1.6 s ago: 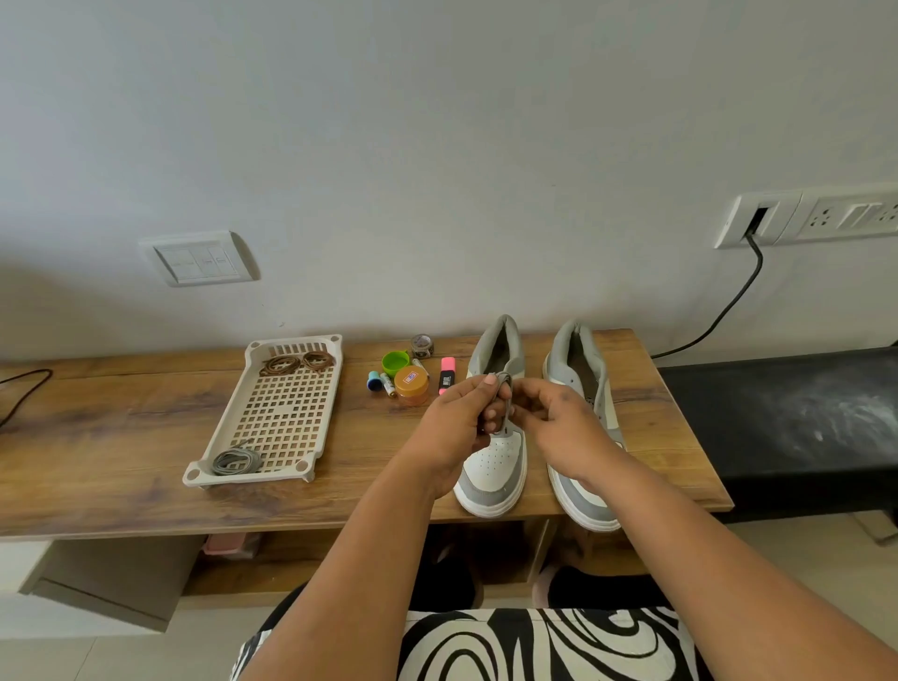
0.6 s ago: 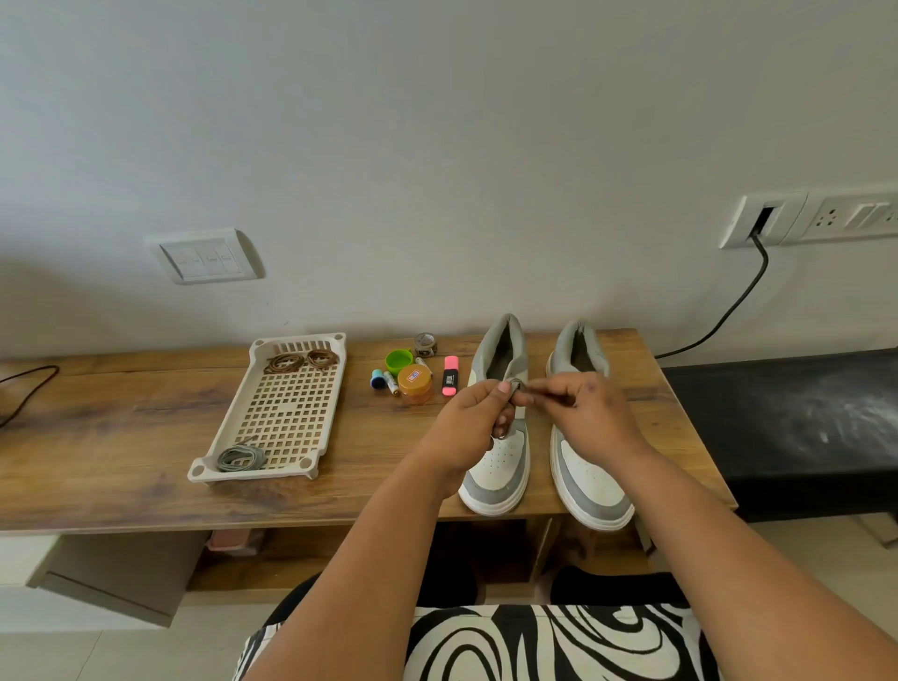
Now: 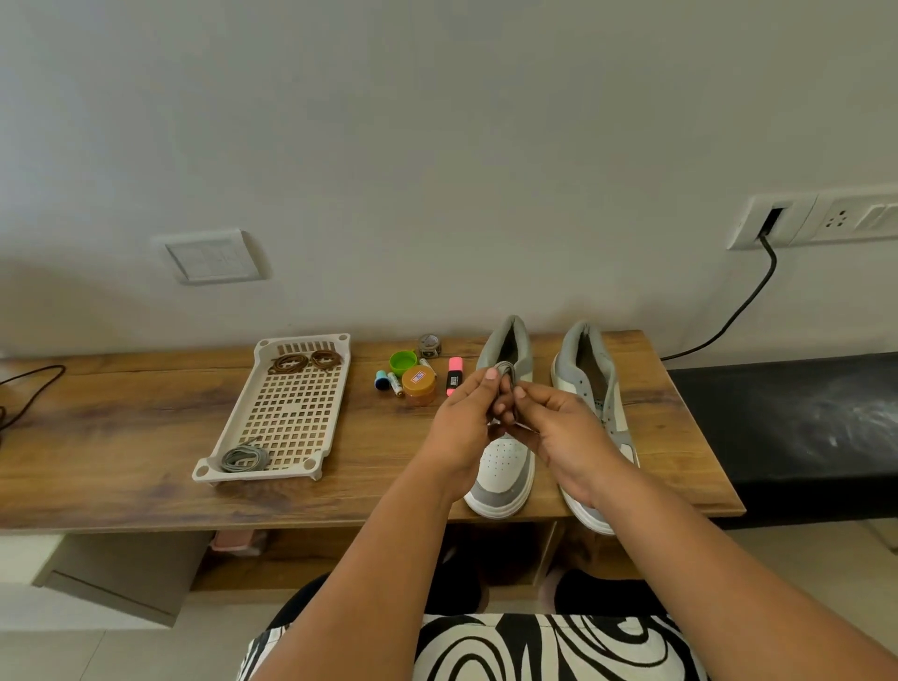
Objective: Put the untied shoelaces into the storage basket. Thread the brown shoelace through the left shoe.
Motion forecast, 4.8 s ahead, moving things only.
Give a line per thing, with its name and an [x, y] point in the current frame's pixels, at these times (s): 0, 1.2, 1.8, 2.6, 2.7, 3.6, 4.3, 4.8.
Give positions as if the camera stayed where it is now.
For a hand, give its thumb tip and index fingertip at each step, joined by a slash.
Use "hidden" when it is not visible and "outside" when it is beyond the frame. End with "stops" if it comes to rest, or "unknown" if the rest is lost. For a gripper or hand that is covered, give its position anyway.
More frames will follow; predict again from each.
coiled gray shoelace: [505, 385] [494, 378] [291, 422] [291, 453] [289, 454] [284, 465] stops
brown shoelace: [326, 358] [326, 358] [326, 358] [326, 358] [326, 358] [327, 360] [385, 326] [557, 403]
left hand: [496, 372]/[516, 388] [470, 357]/[495, 362] [194, 434]/[196, 437] [193, 439]/[195, 439] [204, 445]/[188, 455] [238, 403]/[223, 398] [301, 357]/[293, 352] [562, 422]/[555, 428]
right hand: [513, 390]/[489, 398] [498, 360]/[487, 386] [285, 407]/[305, 428] [284, 445]/[301, 438] [280, 445]/[300, 438] [326, 384]/[308, 378] [387, 342]/[366, 336] [566, 413]/[557, 396]

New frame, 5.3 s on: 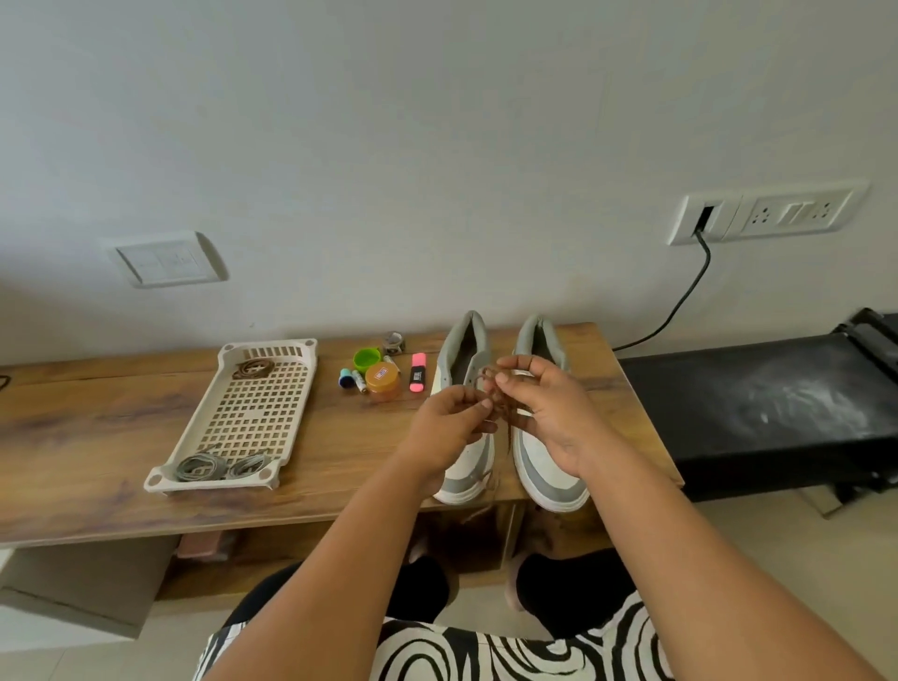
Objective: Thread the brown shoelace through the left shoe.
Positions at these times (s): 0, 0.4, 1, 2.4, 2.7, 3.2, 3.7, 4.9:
brown shoelace: [494, 393] [474, 415] [436, 363] [443, 361] [455, 447] [472, 386] [474, 393] [455, 403]
left hand: [489, 403]/[494, 406] [443, 365]/[452, 363] [335, 332]/[356, 347] [372, 342]/[365, 350] [417, 413]/[419, 401] [444, 376]/[455, 395] [466, 379]/[472, 396] [446, 397]/[442, 403]
right hand: [496, 377]/[493, 364] [520, 385]/[519, 361] [500, 375]/[491, 391] [518, 370]/[509, 390] [513, 389]/[498, 391] [496, 392]/[496, 388] [481, 385]/[483, 385] [462, 394]/[481, 393]

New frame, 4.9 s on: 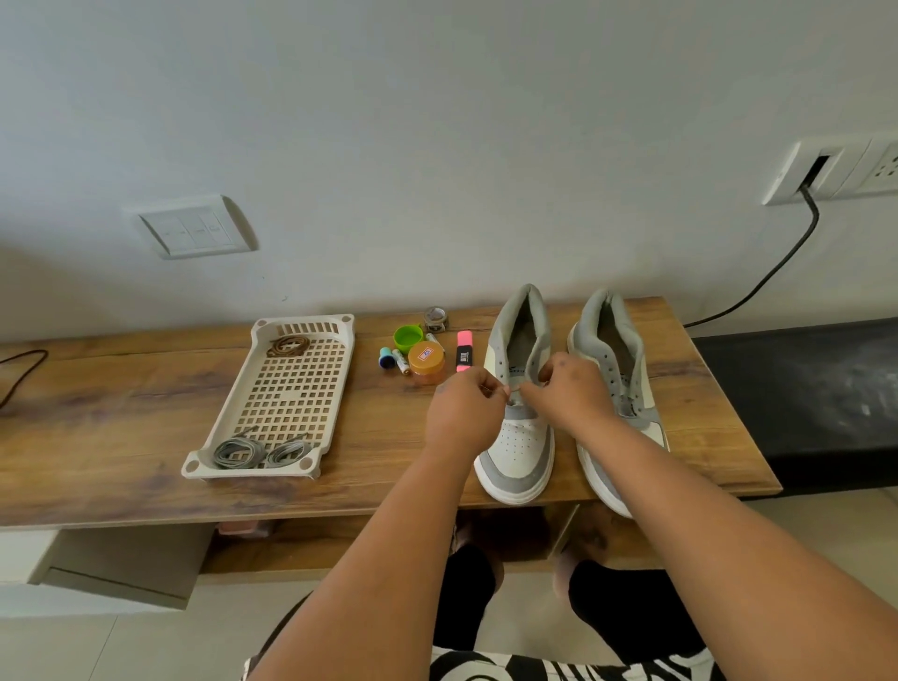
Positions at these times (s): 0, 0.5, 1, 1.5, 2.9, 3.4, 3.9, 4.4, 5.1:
brown shoelace: [514, 390] [530, 397] stops
left hand: [504, 384]/[500, 391] [521, 389]/[515, 392] [519, 391]/[514, 392] [523, 390]/[522, 398] [515, 387]/[512, 395] [511, 382]/[504, 383] [514, 383]/[509, 389] [515, 390]/[513, 394] [517, 393]/[515, 398]
right hand: [521, 381]/[542, 380] [534, 395]/[539, 378] [530, 394]/[537, 380] [531, 394]/[536, 381] [527, 393]/[534, 379] [532, 395]/[533, 381] [530, 389]/[533, 379] [528, 371]/[532, 381] [525, 387]/[530, 380]

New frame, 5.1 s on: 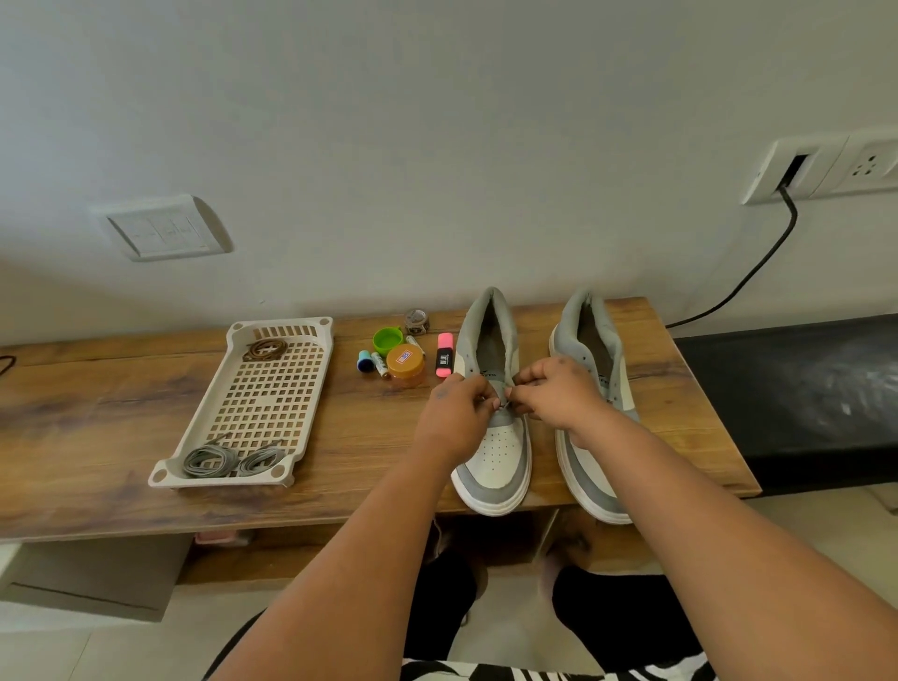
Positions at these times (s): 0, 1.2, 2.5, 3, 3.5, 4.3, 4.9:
brown shoelace: [504, 402] [509, 407] [486, 406] [482, 398] [517, 421] [514, 403] [518, 424]
left hand: [494, 396]/[492, 401] [493, 399]/[496, 405] [460, 381]/[458, 398] [476, 337]/[482, 370] [477, 334]/[475, 364] [471, 386]/[475, 383] [469, 393]/[454, 375]
right hand: [502, 391]/[507, 383] [512, 389]/[530, 399] [494, 398]/[492, 385] [497, 375]/[480, 350] [541, 358]/[543, 321] [518, 375]/[516, 378] [503, 388]/[496, 390]

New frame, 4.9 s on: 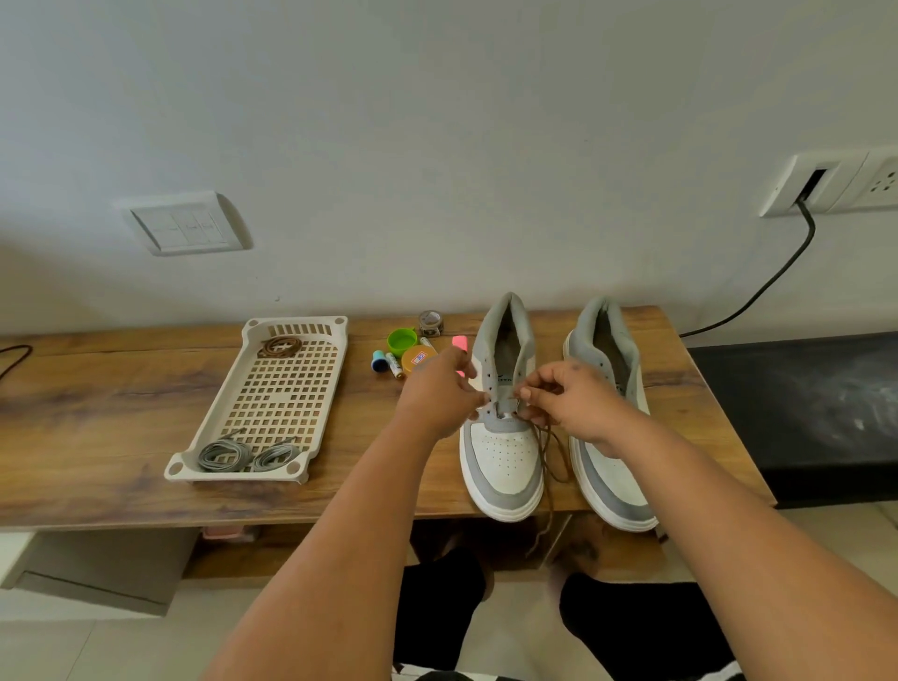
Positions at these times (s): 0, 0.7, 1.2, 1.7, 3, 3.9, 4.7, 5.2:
brown shoelace: [536, 428] [499, 407] [497, 412] [493, 413] [486, 413] [499, 412] stops
left hand: [487, 396]/[472, 377] [482, 390]/[481, 407] [474, 418]/[475, 411] [490, 423]/[481, 416] [478, 357]/[469, 395] [488, 402]/[460, 429] [485, 422]/[472, 426] [481, 423]/[473, 428]
right hand: [521, 391]/[514, 394] [501, 399]/[504, 399] [497, 392]/[496, 400] [490, 402]/[490, 411] [494, 398]/[504, 415] [511, 401]/[521, 399] [504, 420]/[526, 427] [522, 413]/[527, 422]

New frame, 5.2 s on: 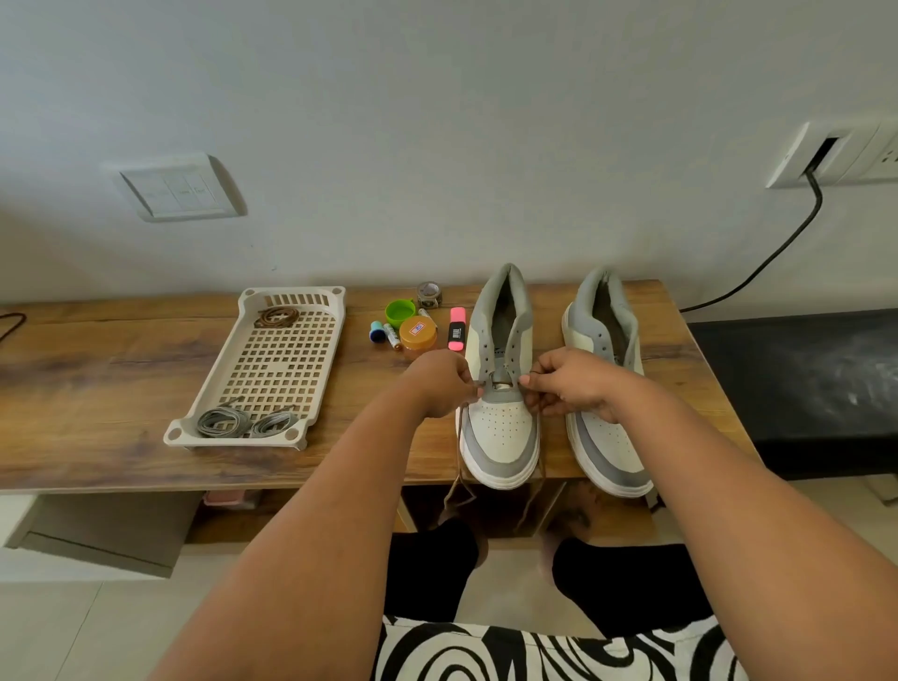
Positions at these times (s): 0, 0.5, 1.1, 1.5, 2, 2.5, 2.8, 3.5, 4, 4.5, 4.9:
brown shoelace: [501, 385] [530, 400] [643, 485] [639, 364] [608, 375] [525, 404] [518, 409] [517, 400] [597, 340] [630, 280] [633, 282]
left hand: [478, 392]/[471, 396] [493, 315]/[487, 342] outside outside outside [498, 410]/[493, 427] [511, 411]/[506, 424] [496, 390]/[491, 397] [596, 60]/[606, 49] outside outside
right hand: [519, 382]/[524, 391] [584, 353]/[572, 384] outside outside outside [558, 373]/[553, 379] [532, 414]/[535, 413] [543, 396]/[541, 396] [674, 96]/[657, 69] outside outside

